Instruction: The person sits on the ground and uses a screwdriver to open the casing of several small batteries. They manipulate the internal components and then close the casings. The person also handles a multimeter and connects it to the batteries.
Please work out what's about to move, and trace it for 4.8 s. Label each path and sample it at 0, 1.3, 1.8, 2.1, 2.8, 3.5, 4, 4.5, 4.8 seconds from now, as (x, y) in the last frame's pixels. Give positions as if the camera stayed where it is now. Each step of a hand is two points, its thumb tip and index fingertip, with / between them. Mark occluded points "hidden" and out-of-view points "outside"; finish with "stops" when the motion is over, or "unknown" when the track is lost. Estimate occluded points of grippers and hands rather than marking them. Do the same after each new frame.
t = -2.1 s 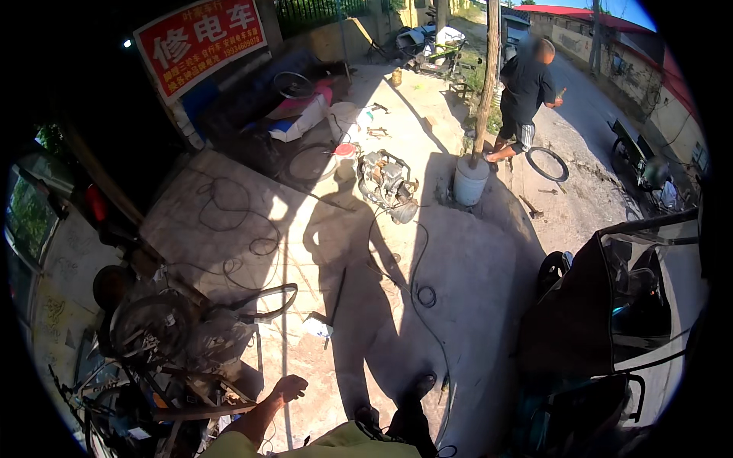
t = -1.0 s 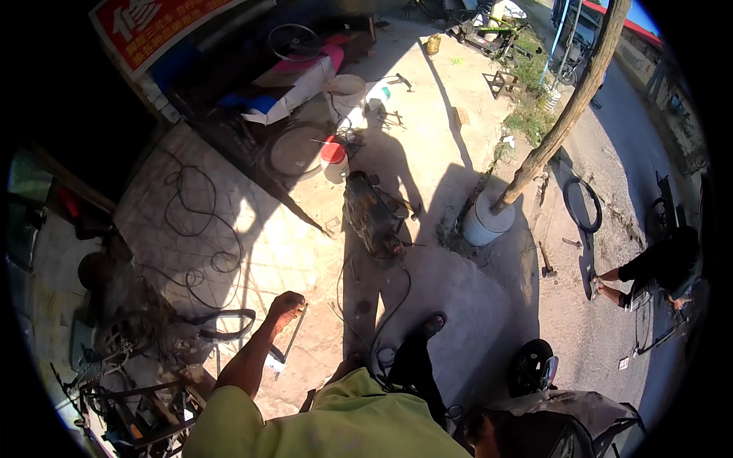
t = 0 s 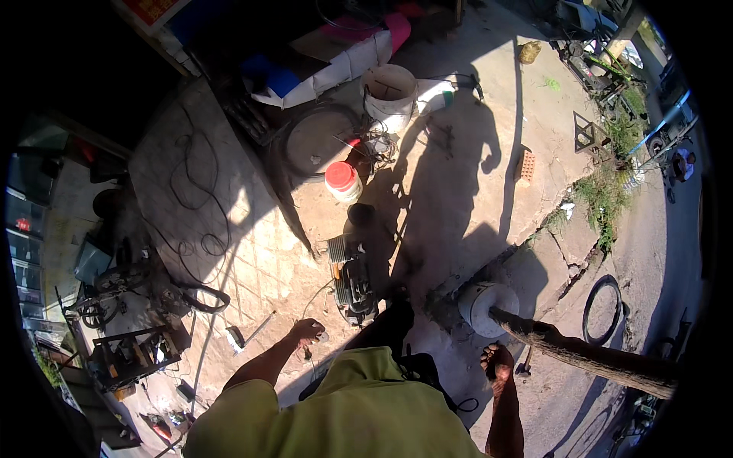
long thin metal file: hidden hidden hidden hidden hidden (387, 73) (446, 56) (462, 95) (546, 103)
left hand: (323, 328)/(323, 329) (374, 203)/(374, 208) (369, 140)/(369, 142) (370, 134)/(370, 138) (400, 106)/(396, 109) (378, 77)/(380, 80) (442, 19)/(447, 23) (479, 76)/(477, 90) (563, 102)/(559, 112)
right hand: (498, 340)/(495, 347) (529, 158)/(530, 161) (517, 141)/(520, 140) (503, 137)/(508, 138) (510, 163)/(516, 164) (507, 175)/(501, 177) (525, 218)/(524, 222) (560, 275)/(558, 272) (552, 287)/(548, 282)

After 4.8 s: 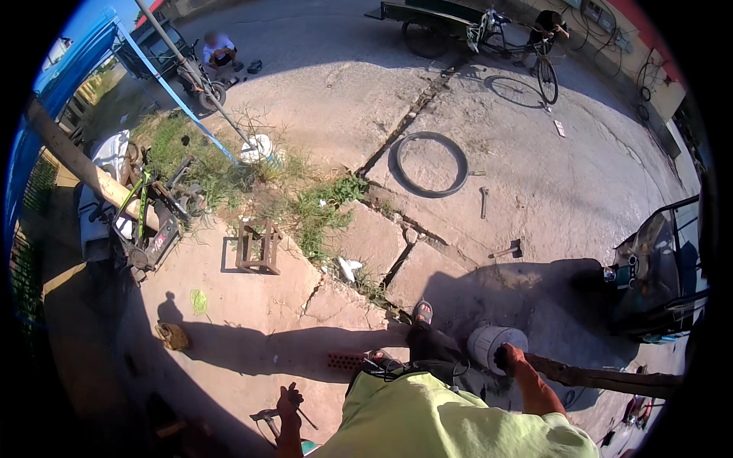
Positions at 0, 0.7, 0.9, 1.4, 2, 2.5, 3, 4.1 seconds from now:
long thin metal file: (307, 419) hidden hidden hidden hidden hidden (394, 83) (379, 78)
left hand: (281, 388)/(295, 385) (303, 301)/(316, 304) (303, 262)/(313, 269) (278, 146)/(283, 155) (339, 101)/(337, 109) (385, 76)/(382, 83) (413, 85)/(408, 90) (401, 83)/(395, 87)
right hand: (504, 343)/(500, 348) (479, 198)/(479, 203) (438, 152)/(436, 158) (454, 199)/(453, 199) (443, 180)/(439, 179) (404, 187)/(399, 184) (394, 209)/(390, 205) (417, 198)/(412, 194)

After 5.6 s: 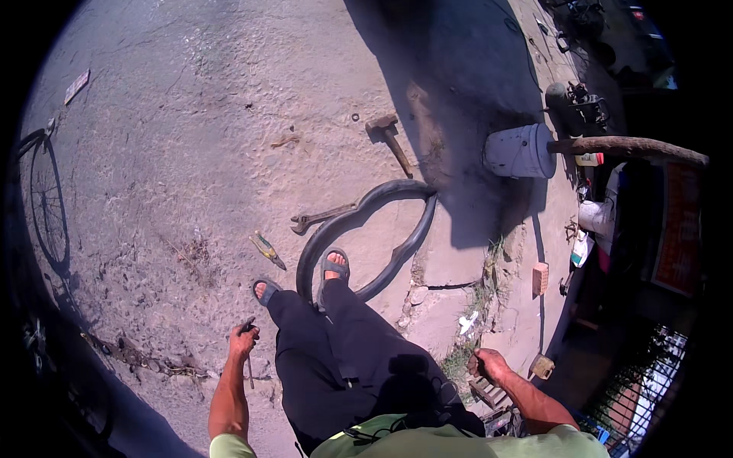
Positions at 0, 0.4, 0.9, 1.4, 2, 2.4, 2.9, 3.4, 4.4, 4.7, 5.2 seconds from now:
yellow-handled pliers: (268, 251) (268, 251) (258, 242) (240, 284) (242, 422) (340, 452) (364, 437) outside outside outside outside
long thin metal file: (250, 366) (249, 352) (250, 334) (250, 315) (267, 453) hidden hidden hidden hidden hidden outside
left hand: (256, 329)/(256, 330) (254, 252)/(251, 255) (267, 250)/(251, 248) (249, 296)/(245, 286) (253, 425)/(255, 419) (349, 453)/(355, 449) (374, 438)/(375, 432) outside outside outside outside
right hand: (476, 350)/(471, 361) (459, 380)/(457, 389) (458, 378)/(453, 383) (447, 360)/(443, 368) (450, 295)/(450, 303) (457, 208)/(461, 218) (377, 230)/(384, 239) (324, 342)/(323, 335) (149, 401)/(154, 402) (207, 422)/(212, 428) outside

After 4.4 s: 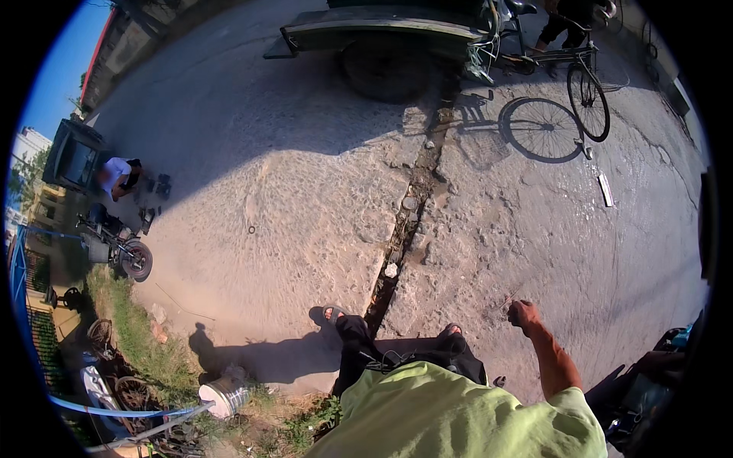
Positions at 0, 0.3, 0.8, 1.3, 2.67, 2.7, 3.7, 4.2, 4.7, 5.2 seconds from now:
yellow-handled pliers: (288, 388) (275, 379) (212, 334) (204, 348) (150, 235) (148, 233) (156, 192) (174, 203) (164, 196) (164, 197)
long thin metal file: hidden hidden (223, 366) hidden (159, 250) (157, 247) (164, 186) (184, 199) (166, 209) (166, 209)
left hand: (329, 414)/(332, 417) (275, 377)/(278, 380) (213, 340)/(215, 338) (205, 347)/(211, 352) (148, 230)/(151, 237) (147, 228)/(150, 234) (153, 184)/(156, 191) (173, 196)/(175, 203) (160, 196)/(161, 200) (159, 180)/(159, 181)
right hand: (513, 303)/(512, 308) (459, 328)/(458, 334) (354, 262)/(352, 268) (257, 203)/(259, 203) (144, 141)/(145, 144) (143, 142)/(144, 144) (140, 154)/(143, 154) (154, 173)/(157, 173) (154, 185)/(156, 185) (158, 182)/(161, 181)

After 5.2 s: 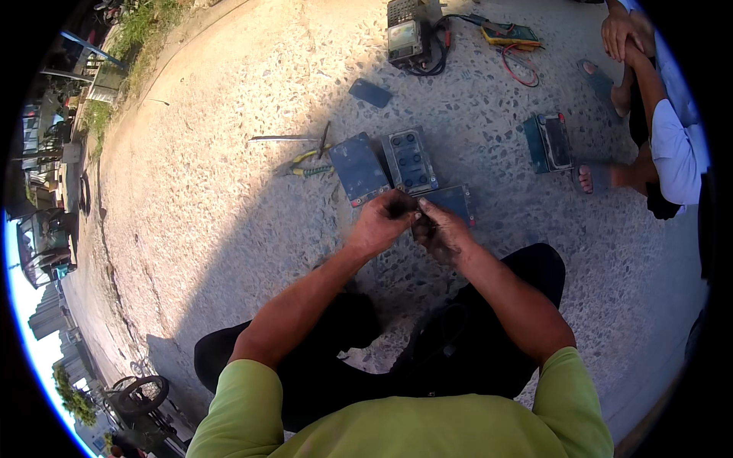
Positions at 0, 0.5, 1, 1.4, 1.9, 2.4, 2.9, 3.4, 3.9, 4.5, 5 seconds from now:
dark-handled screwdriver: (399, 210) (402, 189) (415, 192) stops
left hand: (415, 214)/(414, 206) (397, 191)/(392, 183) (398, 189)/(390, 185) (398, 190)/(393, 183) (396, 189)/(399, 182) (399, 190)/(401, 182) (395, 189)/(397, 182) (395, 191)/(395, 185) (396, 189)/(396, 183) (397, 191)/(399, 183) (395, 191)/(402, 180)
right hand: (423, 199)/(416, 209) (454, 192)/(445, 201) (457, 191)/(447, 198) stops

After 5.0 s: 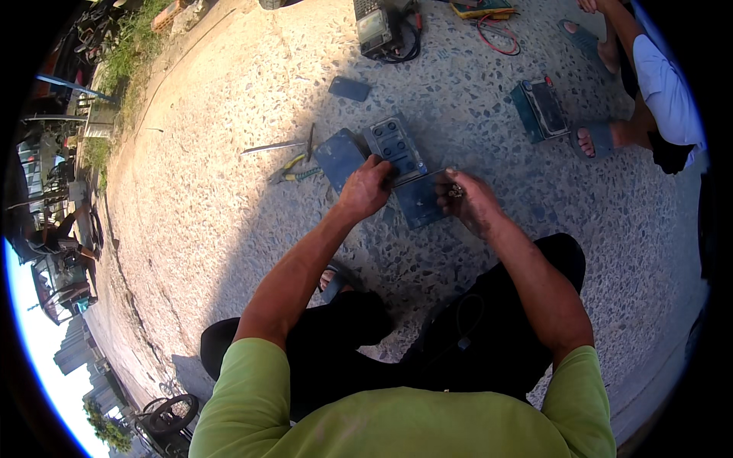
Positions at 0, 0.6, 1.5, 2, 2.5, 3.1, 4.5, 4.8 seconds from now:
dark-handled screwdriver: (405, 182) (403, 182) (403, 183) (394, 180) (393, 180) (394, 179) (428, 200) (413, 193)
left hand: (387, 183)/(392, 171) (389, 182)/(382, 178) (392, 185)/(385, 178) (392, 182)/(385, 177) (391, 183)/(385, 179) (388, 181)/(384, 176) (437, 209)/(431, 197) (422, 200)/(421, 191)
right hand: (450, 169)/(439, 180) (447, 169)/(437, 180) (449, 169)/(438, 180) (456, 161)/(435, 177) (459, 157)/(428, 174) (460, 158)/(430, 175) (436, 178)/(417, 192) (430, 184)/(421, 193)

